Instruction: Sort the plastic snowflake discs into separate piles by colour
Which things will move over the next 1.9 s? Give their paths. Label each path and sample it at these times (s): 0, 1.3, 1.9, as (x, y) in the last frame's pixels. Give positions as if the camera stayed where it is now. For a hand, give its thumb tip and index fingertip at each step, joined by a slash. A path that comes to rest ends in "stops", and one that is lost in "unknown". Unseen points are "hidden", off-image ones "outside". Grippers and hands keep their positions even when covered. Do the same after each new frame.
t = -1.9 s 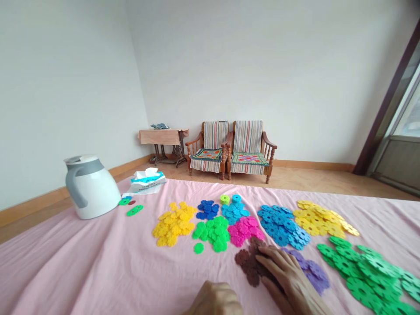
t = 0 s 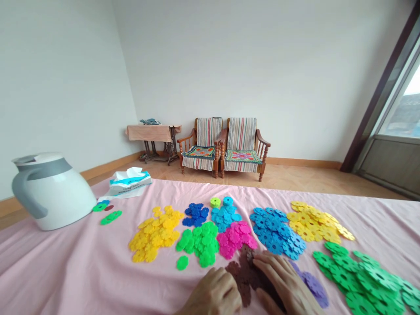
left hand: (238, 302)/(233, 307) (243, 306)/(238, 307) outside/(215, 307)
right hand: (261, 289)/(253, 264) (264, 280)/(255, 259) outside

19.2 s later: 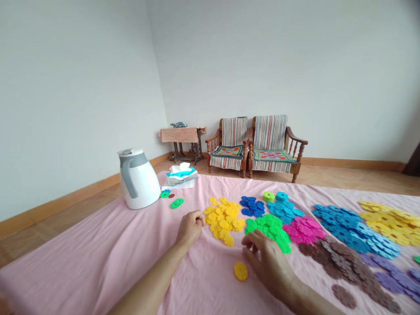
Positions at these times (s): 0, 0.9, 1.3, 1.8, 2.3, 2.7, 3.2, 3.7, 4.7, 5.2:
small yellow snowflake disc stack: (241, 271) (241, 271) (241, 271) (241, 271) (242, 271) (241, 272) (242, 271) (245, 276) (233, 249) (248, 258)
small yellow snowflake disc: (228, 241) (242, 252) (243, 268) hidden hidden hidden hidden hidden hidden hidden
left hand: (196, 224)/(203, 227) (197, 224)/(205, 228) (198, 224)/(206, 228) (200, 227)/(209, 230) (211, 267)/(221, 271) (210, 266)/(220, 270) (211, 266)/(223, 269) (215, 274)/(231, 274) (210, 270)/(215, 278) (228, 217)/(230, 209)
right hand: (249, 249)/(244, 252) (243, 246)/(244, 254) (246, 262)/(248, 271) (255, 252)/(249, 256) (248, 285)/(237, 269) (245, 275)/(237, 268) (247, 278)/(239, 268) (249, 279)/(241, 270) (238, 253)/(231, 246) (254, 261)/(246, 258)

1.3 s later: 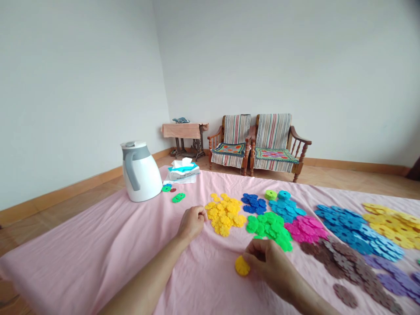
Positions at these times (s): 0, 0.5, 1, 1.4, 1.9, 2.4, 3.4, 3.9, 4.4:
small yellow snowflake disc stack: (241, 268) (241, 268) (243, 266) (241, 267) (242, 266) (246, 270) (234, 245) (249, 253) (252, 256)
pile of small yellow snowflake discs: (225, 214) (225, 214) (225, 214) (225, 214) (225, 214) (225, 214) (225, 214) (228, 214) (231, 220)
left hand: (199, 219)/(207, 222) (202, 222)/(210, 225) (212, 261)/(222, 264) (211, 259)/(221, 264) (212, 260)/(224, 263) (216, 267)/(232, 269) (211, 263)/(216, 271) (230, 213)/(231, 205) (240, 228)/(239, 211)
right hand: (247, 257)/(249, 266) (256, 248)/(250, 252) (248, 279)/(238, 264) (246, 270)/(238, 263) (248, 273)/(240, 263) (250, 274)/(242, 265) (239, 248)/(232, 242) (254, 257)/(246, 253) (255, 262)/(249, 256)

